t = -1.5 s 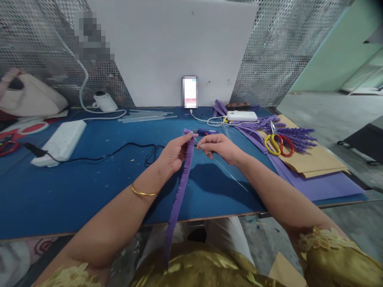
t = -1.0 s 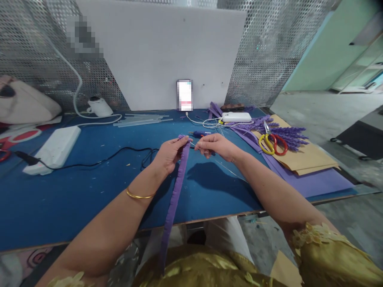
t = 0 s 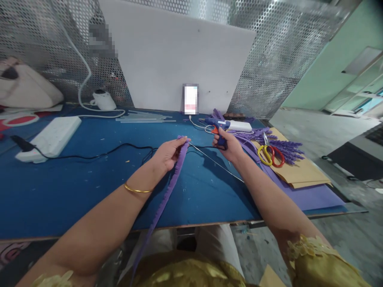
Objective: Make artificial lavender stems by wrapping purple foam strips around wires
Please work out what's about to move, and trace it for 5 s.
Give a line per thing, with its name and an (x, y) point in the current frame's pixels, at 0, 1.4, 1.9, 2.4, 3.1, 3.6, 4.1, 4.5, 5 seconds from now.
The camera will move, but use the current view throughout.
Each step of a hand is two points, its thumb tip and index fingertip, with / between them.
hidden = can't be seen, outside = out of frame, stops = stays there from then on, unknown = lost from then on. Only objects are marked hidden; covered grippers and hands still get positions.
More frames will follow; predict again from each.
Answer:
thin metal wire: (218, 163) (183, 138) hidden hidden hidden (183, 138) (184, 139) (181, 138) (212, 160)
blue hot glue gun: (219, 128) hidden (201, 145) (201, 145) (200, 147) (199, 148) (198, 149) (203, 143) (204, 141)
left hand: (189, 138)/(188, 139) (183, 132)/(179, 134) (183, 132)/(179, 134) (181, 132)/(178, 134) (181, 131)/(177, 133) (181, 131)/(177, 133) (181, 132)/(176, 133) (179, 131)/(174, 132) (186, 135)/(182, 135)

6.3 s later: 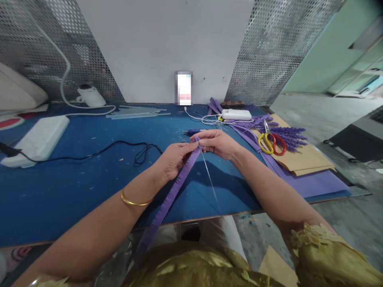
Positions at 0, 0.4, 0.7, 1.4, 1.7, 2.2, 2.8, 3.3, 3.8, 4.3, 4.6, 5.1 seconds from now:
purple fringed foam strip: (171, 197) (174, 196) (172, 200) (164, 200) (164, 200) (169, 198) (169, 197) (166, 201) (168, 199) (167, 202) (167, 204) (175, 198)
thin metal wire: (209, 177) (211, 182) (214, 182) (210, 186) (210, 186) (223, 184) (221, 184) (219, 184) (205, 196) (217, 189) (225, 194) (227, 184)
left hand: (203, 142)/(201, 149) (202, 148)/(204, 150) (205, 155)/(206, 158) (204, 157)/(203, 158) (203, 158)/(202, 158) (202, 151)/(201, 152) (200, 150)/(202, 152) (204, 157)/(204, 161) (201, 155)/(205, 155) (205, 157)/(204, 158) (205, 155)/(205, 157) (208, 151)/(205, 152)
right hand: (198, 143)/(192, 139) (202, 141)/(198, 140) (202, 147)/(199, 146) (194, 151)/(201, 150) (193, 151)/(199, 151) (200, 148)/(194, 142) (201, 144)/(199, 141) (200, 153)/(203, 149) (197, 151)/(204, 147) (193, 150)/(200, 150) (194, 149)/(199, 149) (202, 147)/(195, 140)

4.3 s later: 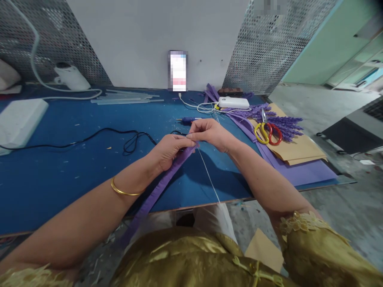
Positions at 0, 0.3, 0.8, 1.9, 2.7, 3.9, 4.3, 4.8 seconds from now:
purple fringed foam strip: (157, 191) (156, 194) (164, 188) (163, 190) (167, 183) (164, 188) (163, 190) (159, 196)
thin metal wire: (209, 178) (217, 183) (220, 173) (206, 171) (210, 173) (203, 186) (205, 182) (205, 177)
right hand: (185, 138)/(193, 138) (186, 137)/(192, 137) (195, 134)/(187, 127) (193, 140)/(197, 134) (190, 132)/(188, 130) (192, 135)/(195, 132) (190, 139)/(193, 135) (189, 137)/(191, 134)

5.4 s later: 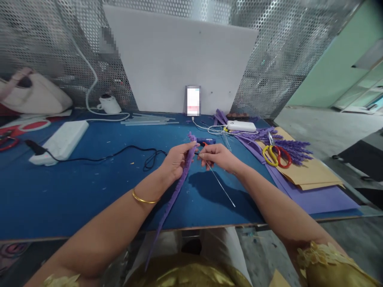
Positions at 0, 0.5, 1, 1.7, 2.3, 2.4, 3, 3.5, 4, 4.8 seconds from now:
purple fringed foam strip: (177, 191) (168, 188) (129, 165) stops
thin metal wire: (218, 180) (208, 166) (166, 145) (164, 141) stops
blue hot glue gun: (207, 143) (207, 143) (210, 142) (207, 142) (215, 145) (215, 145) (207, 143) (215, 128) (190, 135) (191, 123)
long translucent glue stick: hidden hidden hidden (163, 120) (217, 117) (224, 120) (201, 141) (199, 145) (200, 149) (221, 126)
left hand: (199, 142)/(198, 145) (185, 135)/(184, 137) (140, 130)/(138, 128) (165, 114)/(162, 111) (215, 104)/(211, 105) (224, 120)/(222, 121) (198, 137)/(196, 144) (208, 142)/(198, 145) (200, 136)/(195, 140) (197, 130)/(195, 130)
right hand: (198, 157)/(199, 161) (217, 139)/(220, 143) (208, 145)/(215, 151) (207, 147)/(213, 151) (221, 129)/(231, 114) (217, 132)/(219, 121) (206, 149)/(216, 152) (218, 137)/(221, 142) (197, 153)/(204, 149) (228, 127)/(223, 124)

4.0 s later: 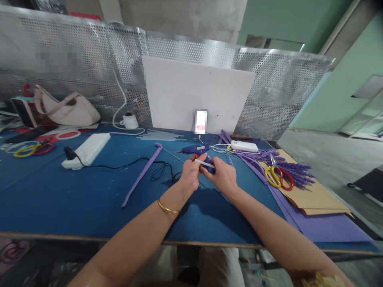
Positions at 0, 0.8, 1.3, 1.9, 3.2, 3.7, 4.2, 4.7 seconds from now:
purple fringed foam strip: (141, 175) (141, 175) (141, 175) (141, 175) (141, 175) (141, 175) (162, 147) (158, 177)
thin metal wire: (175, 157) (175, 157) (175, 157) (175, 157) (175, 157) (175, 157) (179, 160) (193, 161)
blue hot glue gun: (197, 151) (200, 142) (200, 142) (207, 146) (212, 157) (227, 156) (224, 153) (227, 152)
long translucent glue stick: (206, 164) (225, 146) (225, 145) (232, 146) (249, 167) (257, 165) (254, 160) (262, 163)
left hand: (207, 153)/(202, 156) (205, 147)/(203, 148) (207, 149)/(205, 147) (214, 154)/(212, 151) (224, 164)/(214, 160) unknown
right hand: (203, 168)/(209, 165) (232, 147)/(228, 144) (231, 146)/(226, 145) (229, 149)/(224, 148) (214, 155)/(209, 160) (225, 147)/(222, 151) (217, 153)/(216, 155) (218, 155)/(218, 154)

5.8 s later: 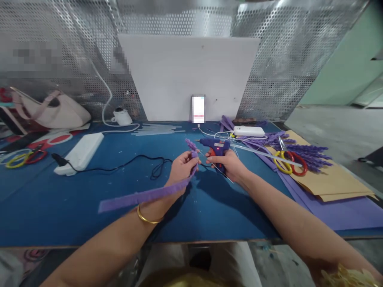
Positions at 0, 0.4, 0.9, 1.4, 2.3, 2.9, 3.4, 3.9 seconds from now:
purple fringed foam strip: (157, 194) (171, 198) (170, 201) (160, 201) (165, 198) (164, 197) (161, 197) (158, 198)
thin metal wire: (219, 173) (202, 168) (201, 173) (192, 172) (197, 176) (197, 178) (196, 179) (194, 180)
blue hot glue gun: (218, 149) (214, 151) (212, 153) (212, 156) (209, 157) (209, 159) stops
long translucent glue stick: (264, 155) (260, 156) (261, 158) (282, 185) (287, 189) (284, 184) (282, 182) (282, 181)
left hand: (200, 158)/(200, 154) (195, 146)/(196, 154) (194, 148)/(195, 154) (187, 143)/(188, 148) (188, 144)/(189, 147) (187, 143)/(188, 147) (187, 143)/(188, 147) (184, 142)/(186, 146)
right hand: (207, 159)/(209, 153) (203, 164)/(206, 158) (201, 163)/(204, 161) (204, 164)/(211, 165) (201, 165)/(214, 167) (201, 166)/(214, 169) (200, 167)/(212, 170) (198, 170)/(212, 172)

